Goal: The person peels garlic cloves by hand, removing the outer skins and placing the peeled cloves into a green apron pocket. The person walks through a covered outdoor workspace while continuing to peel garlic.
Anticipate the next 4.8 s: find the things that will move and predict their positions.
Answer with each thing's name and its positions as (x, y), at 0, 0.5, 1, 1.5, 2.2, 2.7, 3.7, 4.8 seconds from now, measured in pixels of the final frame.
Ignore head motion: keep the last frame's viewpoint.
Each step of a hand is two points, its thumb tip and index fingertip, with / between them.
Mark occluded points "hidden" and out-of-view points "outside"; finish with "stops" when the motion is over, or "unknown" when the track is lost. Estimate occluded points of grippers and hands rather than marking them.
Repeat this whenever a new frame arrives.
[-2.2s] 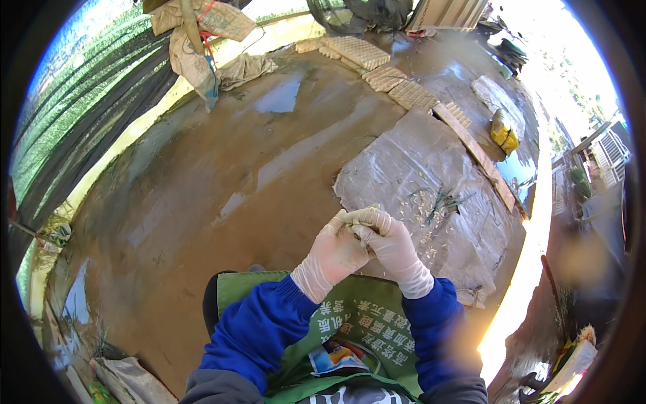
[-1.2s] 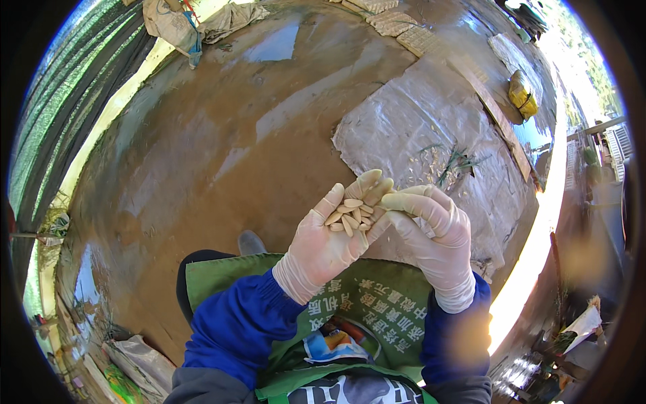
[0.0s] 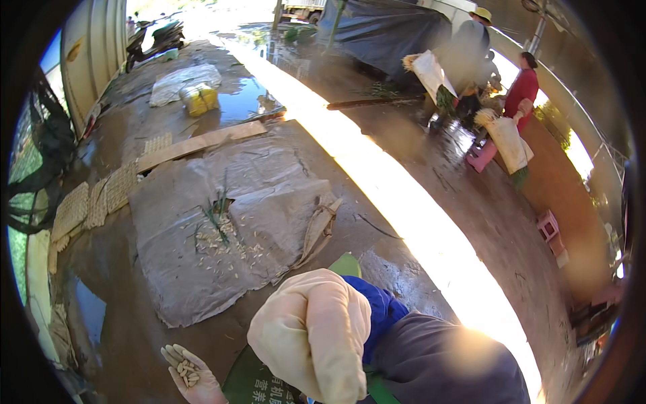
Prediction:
handful of pale cloves or seeds: (188, 373) (194, 356) (197, 354) (193, 358) (192, 359) (192, 359) (192, 359) (204, 353)
left hand: (170, 367)/(164, 349) (177, 352)/(171, 333) (178, 348)/(173, 330) (175, 352)/(170, 334) (175, 353)/(169, 335) (175, 353)/(169, 335) (176, 354)/(170, 336) (186, 348)/(184, 329)
right hand: outside/(327, 403) (410, 387)/(398, 387) (422, 383)/(407, 380) (412, 397)/(397, 393) (398, 395)/(391, 402) (406, 396)/(408, 398) (411, 399)/(411, 399) (202, 248)/(197, 244)

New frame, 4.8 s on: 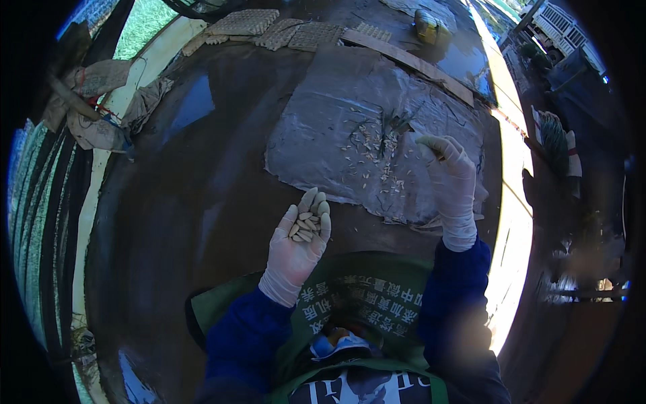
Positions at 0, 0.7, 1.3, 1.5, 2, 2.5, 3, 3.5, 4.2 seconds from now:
handful of pale cloves or seeds: (304, 226) (301, 234) (299, 236) (297, 235) (293, 236) stops
left hand: (290, 207)/(311, 190) (287, 212)/(311, 192) (286, 215)/(304, 200) (284, 214)/(301, 199) (280, 215)/(296, 199) stops
right hand: (419, 150)/(418, 143) (323, 236)/(307, 225) (396, 370)/(386, 368) (413, 388)/(393, 390) (415, 389)/(395, 385) (416, 397)/(392, 397) outside/(397, 403) outside (426, 399)/(422, 399)

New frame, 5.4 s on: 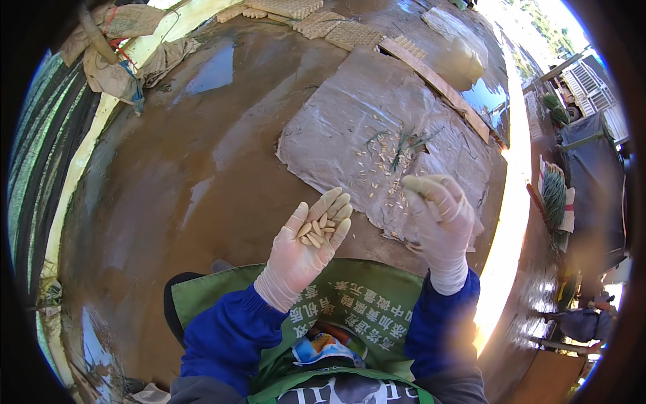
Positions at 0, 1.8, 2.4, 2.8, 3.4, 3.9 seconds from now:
left hand: (304, 204)/(336, 191) (302, 190)/(310, 195) (317, 196)/(324, 184) (326, 205)/(323, 188) (329, 211)/(321, 205) (348, 230)/(347, 228)
right hand: (407, 193)/(409, 180) (301, 185)/(301, 179) (327, 185)/(331, 176) (328, 203)/(332, 191) (347, 221)/(337, 213) (362, 228)/(358, 226)

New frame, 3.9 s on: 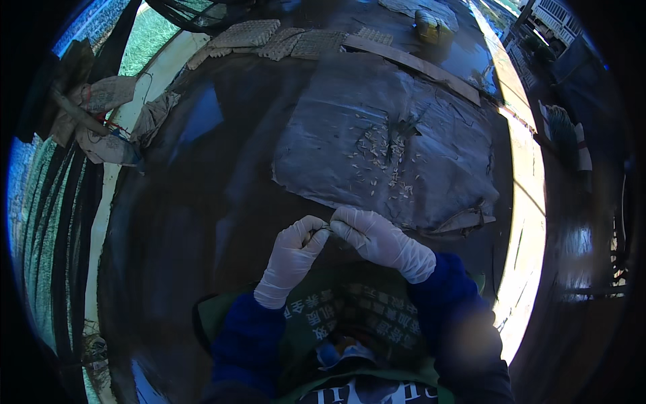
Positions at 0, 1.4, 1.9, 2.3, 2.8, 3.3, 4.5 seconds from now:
left hand: (326, 234)/(326, 232) (316, 222)/(321, 228) stops
right hand: (334, 229)/(334, 228) (332, 228)/(330, 219) (357, 401)/(346, 397) outside outside outside outside

